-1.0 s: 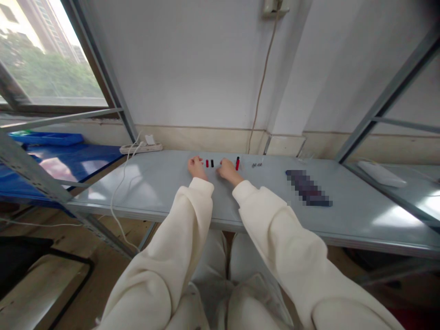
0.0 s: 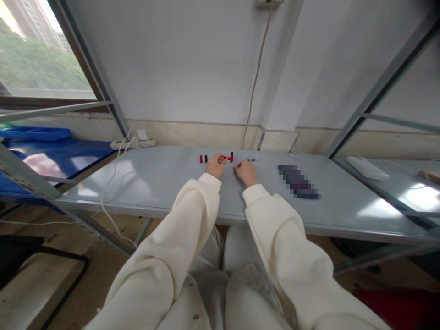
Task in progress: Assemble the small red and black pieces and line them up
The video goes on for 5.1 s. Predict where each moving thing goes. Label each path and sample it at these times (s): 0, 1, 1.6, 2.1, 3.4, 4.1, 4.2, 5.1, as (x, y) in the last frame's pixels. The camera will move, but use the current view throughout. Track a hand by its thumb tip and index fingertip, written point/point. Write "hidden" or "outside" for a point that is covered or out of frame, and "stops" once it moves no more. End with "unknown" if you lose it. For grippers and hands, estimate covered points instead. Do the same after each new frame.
small red tube piece: (228, 159) (226, 162) (226, 163) (225, 163) (229, 163) (215, 158) stops
left hand: (226, 160)/(225, 158) (222, 163)/(221, 162) (222, 163)/(220, 162) (221, 161)/(220, 161) (226, 163)/(223, 162) (198, 154)/(198, 154) stops
right hand: (235, 168)/(239, 167) (230, 170)/(228, 169) (237, 172)/(236, 171) (236, 166)/(234, 165) (232, 167)/(230, 162) (214, 163)/(214, 163) stops

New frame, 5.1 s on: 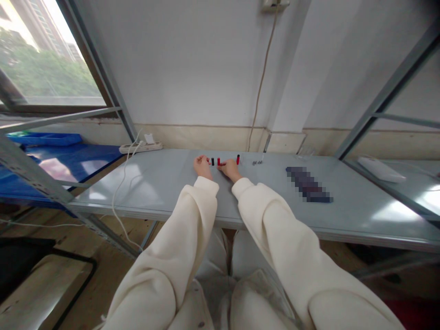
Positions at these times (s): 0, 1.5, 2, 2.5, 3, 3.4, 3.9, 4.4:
small red tube piece: (238, 161) (233, 164) (232, 160) (232, 159) (234, 159) (235, 161) (235, 164) (227, 161)
left hand: (205, 157)/(204, 157) (230, 164)/(229, 163) (229, 162)/(226, 162) (228, 161)/(226, 161) (228, 160)/(227, 162) (232, 160)/(229, 160) (232, 159)/(229, 160) (215, 156)/(218, 159)
right hand: (218, 167)/(219, 167) (236, 171)/(239, 166) (236, 171)/(238, 168) (250, 155)/(248, 157) (248, 154)/(247, 158) (238, 158)/(239, 161) (233, 167)/(232, 165) (225, 166)/(226, 166)

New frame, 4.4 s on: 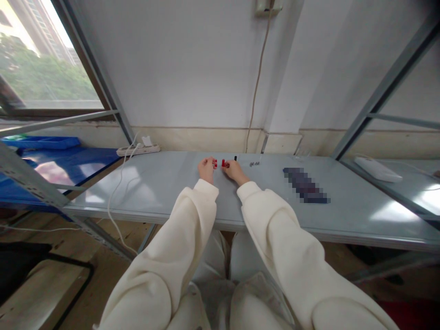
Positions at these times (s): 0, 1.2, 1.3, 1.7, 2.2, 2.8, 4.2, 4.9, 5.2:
small black tube piece: (235, 159) (235, 159) (235, 159) (234, 158) (228, 160) (225, 165) (228, 161) stops
left hand: (211, 158)/(214, 161) (229, 166)/(228, 170) (229, 168)/(229, 172) (228, 166)/(228, 170) (228, 165)/(229, 156) (222, 166)/(225, 163) (225, 160)/(224, 159) (228, 164)/(226, 160) (221, 165)/(221, 166)
right hand: (222, 168)/(223, 168) (235, 163)/(241, 161) (234, 162)/(240, 161) (232, 160)/(238, 160) (230, 162)/(228, 161) (225, 167)/(228, 169) (234, 164)/(232, 161) (232, 164)/(232, 161) (229, 168)/(230, 167)

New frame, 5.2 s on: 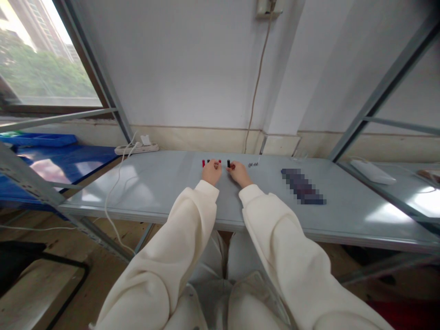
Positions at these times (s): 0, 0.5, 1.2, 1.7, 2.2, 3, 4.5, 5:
left hand: (219, 165)/(220, 166) (223, 171)/(222, 174) (228, 174)/(227, 175) (228, 174)/(228, 176) (229, 173)/(228, 175) (231, 167)/(228, 154) (231, 162)/(233, 160) (228, 159)/(229, 158)
right hand: (228, 169)/(228, 168) (225, 170)/(227, 169) (236, 172)/(236, 172) (236, 172)/(236, 173) (236, 172)/(236, 173) (238, 169)/(237, 171) (241, 156)/(239, 169) (238, 157)/(238, 166)

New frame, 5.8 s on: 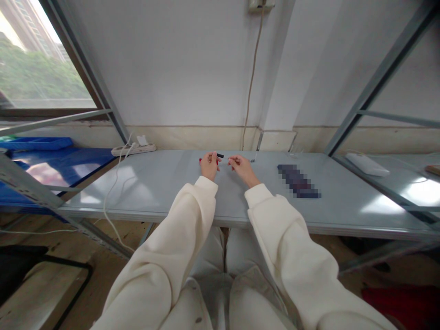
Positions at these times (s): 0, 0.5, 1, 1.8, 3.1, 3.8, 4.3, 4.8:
small red tube piece: (216, 161) (216, 161) (216, 161) (216, 161) (225, 161) (224, 158) (225, 157) (226, 160)
small black tube piece: (220, 156) (226, 161) (229, 160) stops
left hand: (215, 151)/(217, 155) (227, 157)/(224, 161) (222, 158)/(222, 162) (224, 166)/(223, 169) (222, 161)/(223, 159) (221, 154)/(221, 157) (222, 155)/(221, 159) (228, 159)/(225, 160)

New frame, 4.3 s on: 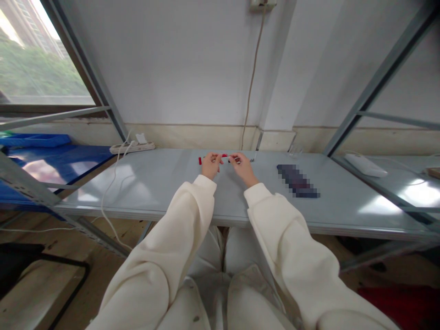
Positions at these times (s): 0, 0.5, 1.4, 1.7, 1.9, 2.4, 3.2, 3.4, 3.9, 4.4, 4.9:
small red tube piece: (211, 159) (211, 159) (211, 159) (211, 159) (211, 159) (211, 159) (224, 159) (226, 157) (224, 156) (217, 153) (228, 163)
left hand: (221, 154)/(220, 157) (228, 158)/(225, 159) (225, 166)/(223, 169) (225, 166)/(224, 169) (226, 166)/(224, 170) (224, 167)/(223, 166) (219, 159)/(220, 156) (224, 157)/(224, 155) (221, 152)/(221, 154) (221, 152)/(221, 155) (230, 167)/(229, 166)
right hand: (230, 156)/(229, 157) (225, 162)/(225, 163) (230, 164)/(231, 164) (229, 163)/(230, 163) (229, 163)/(230, 164) (231, 163)/(234, 166) (232, 157)/(232, 164) (232, 153)/(229, 165) (229, 158)/(229, 157) (230, 163)/(228, 162) (236, 169)/(238, 168)

